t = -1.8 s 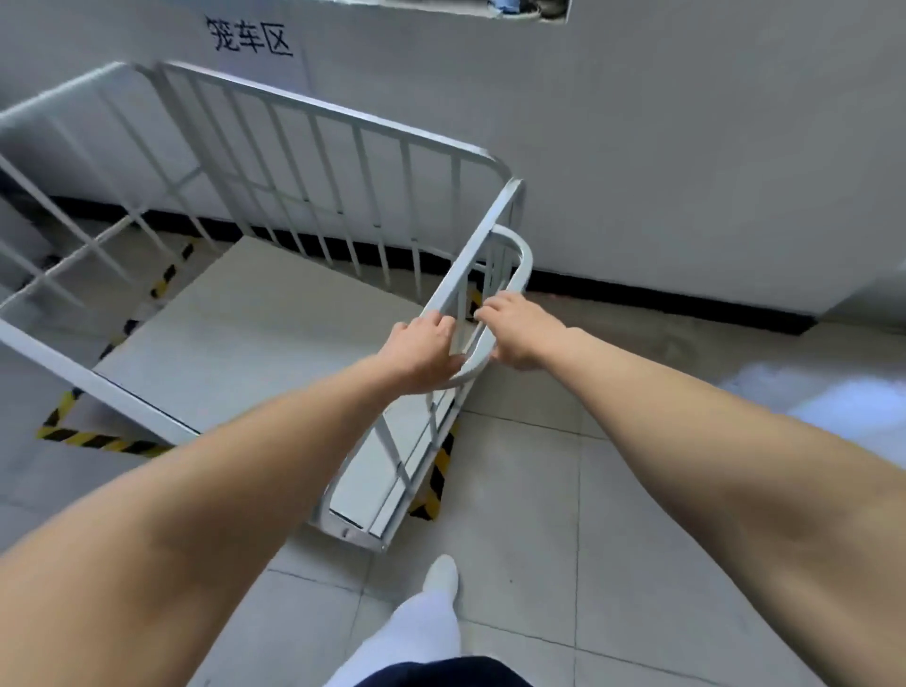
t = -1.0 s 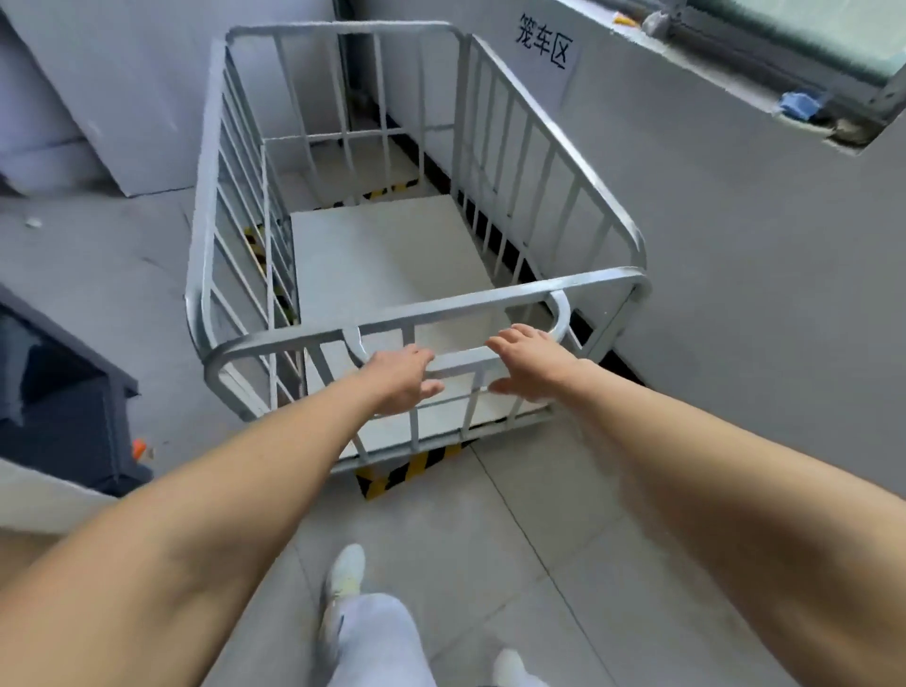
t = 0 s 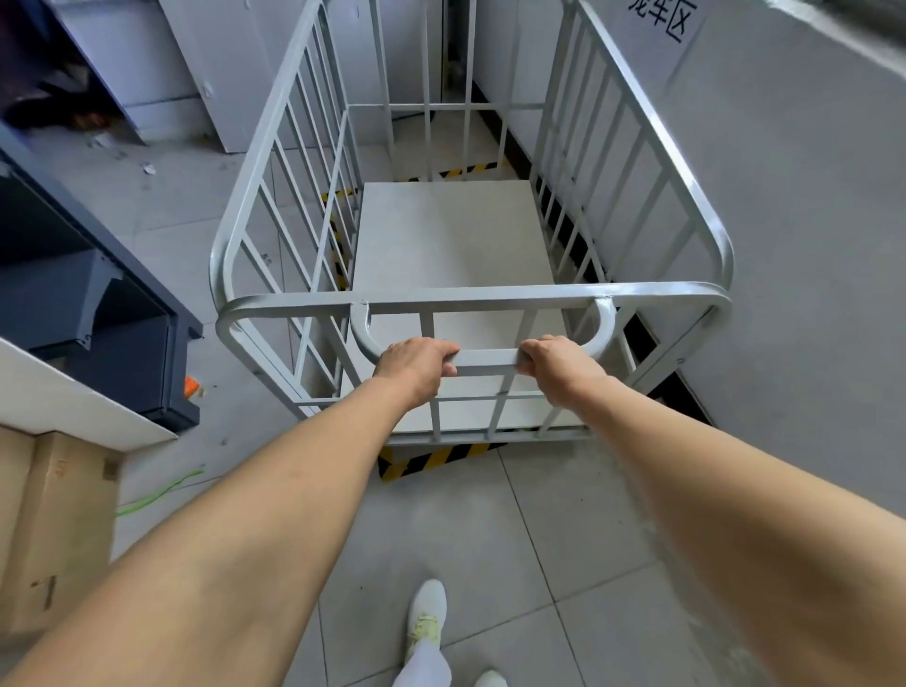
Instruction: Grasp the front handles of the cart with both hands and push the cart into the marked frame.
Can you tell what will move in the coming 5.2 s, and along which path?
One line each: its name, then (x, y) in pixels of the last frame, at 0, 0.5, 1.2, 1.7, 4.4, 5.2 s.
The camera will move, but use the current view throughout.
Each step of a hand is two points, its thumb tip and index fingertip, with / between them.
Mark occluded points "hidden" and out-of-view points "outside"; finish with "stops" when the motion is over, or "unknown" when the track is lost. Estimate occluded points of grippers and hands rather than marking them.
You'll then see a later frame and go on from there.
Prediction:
white metal cage cart: (456, 262) (456, 265) (456, 267) (455, 268) (520, 214) (542, 191)
left hand: (444, 356)/(450, 365) (441, 356)/(449, 365) (443, 353)/(443, 367) (443, 356)/(442, 368) (425, 321)/(386, 315) (471, 254)/(440, 243)
right hand: (531, 363)/(523, 367) (533, 359)/(523, 364) (532, 357)/(526, 363) (532, 361)/(525, 361) (625, 306)/(624, 295) (630, 240)/(645, 231)

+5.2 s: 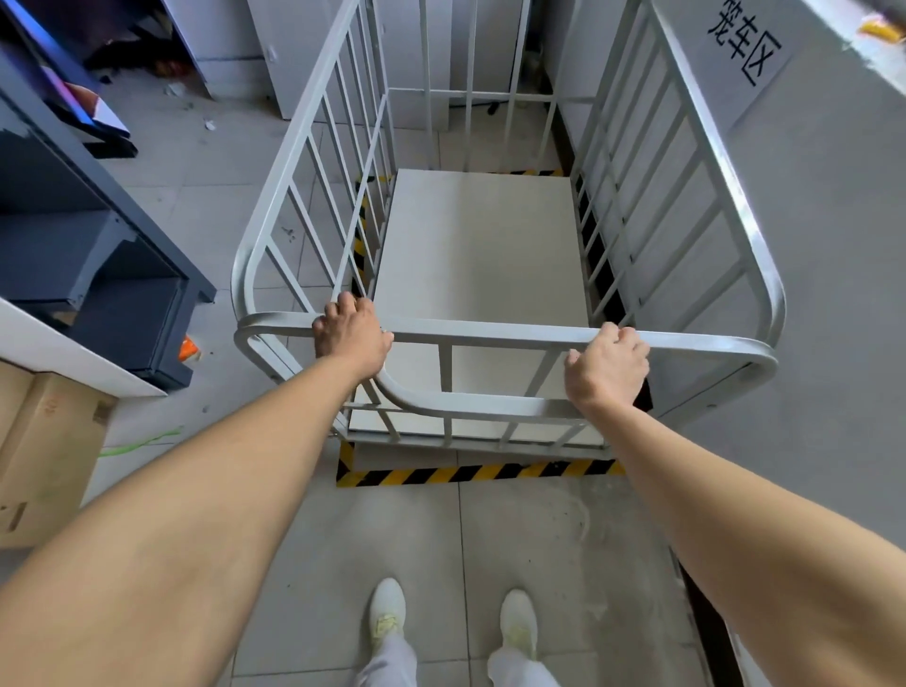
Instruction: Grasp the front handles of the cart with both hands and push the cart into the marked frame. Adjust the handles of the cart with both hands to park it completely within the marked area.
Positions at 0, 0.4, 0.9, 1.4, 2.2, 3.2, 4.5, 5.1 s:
white metal cage cart: (484, 269) (468, 264) (478, 268) (382, 252) (399, 205) (463, 208) (464, 237) (483, 265)
left hand: (385, 327)/(359, 306) (403, 328)/(372, 318) (432, 337)/(394, 326) (292, 250)/(295, 248) (261, 84)/(277, 91) (348, 56)/(368, 58) (325, 43)/(316, 25) (338, 70)/(346, 77)
right hand: (579, 345)/(604, 335) (513, 341)/(544, 317) (539, 351)/(563, 329) (355, 268)/(382, 265) (282, 126)/(314, 137) (341, 77)/(361, 103) (323, 44)/(326, 78) (338, 84)/(342, 106)

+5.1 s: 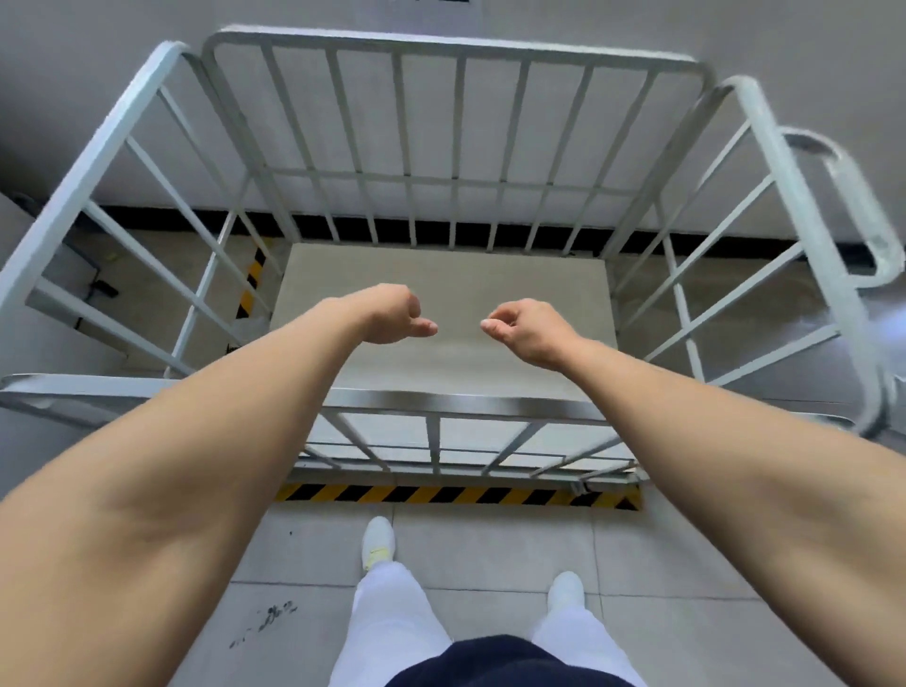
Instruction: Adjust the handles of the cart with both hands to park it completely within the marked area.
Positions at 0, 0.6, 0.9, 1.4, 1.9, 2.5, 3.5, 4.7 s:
white metal cage cart: (446, 319) (446, 319) (685, 315) (788, 299) (790, 263) (833, 263) (808, 241) (793, 240)
left hand: (437, 326)/(405, 333) (886, 306)/(836, 310) outside/(882, 281) (904, 265)/(855, 261) (868, 258)/(811, 265) (883, 266)/(822, 267) (855, 235)/(794, 245) (824, 281)/(790, 267)
right hand: (481, 323)/(488, 334) (885, 296)/(870, 290) outside outside/(893, 230) (868, 237)/(826, 214) (870, 261)/(817, 246) (826, 228)/(833, 223) (820, 223)/(790, 225)

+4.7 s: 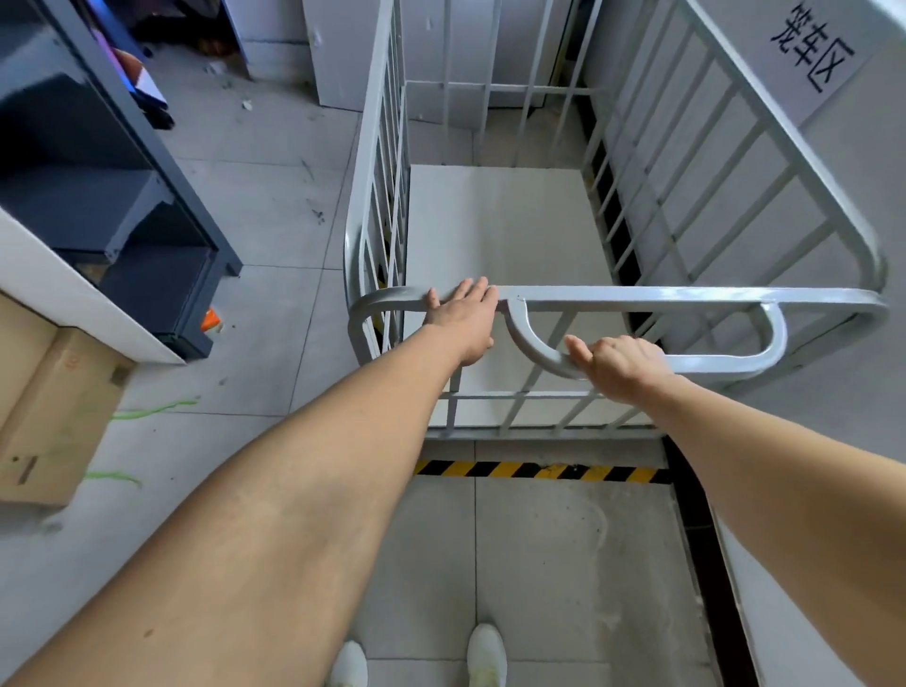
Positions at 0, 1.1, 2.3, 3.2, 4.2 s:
white metal cage cart: (512, 258) (424, 262) (519, 305) (585, 286) (579, 294)
left hand: (485, 336)/(490, 280) (437, 319)/(457, 288) (470, 328)/(468, 291) (578, 372)/(581, 377) (575, 360)/(564, 337)
right hand: (566, 335)/(590, 366) (489, 329)/(514, 319) (585, 323)/(606, 303) (661, 375)/(656, 382) (644, 373)/(654, 351)

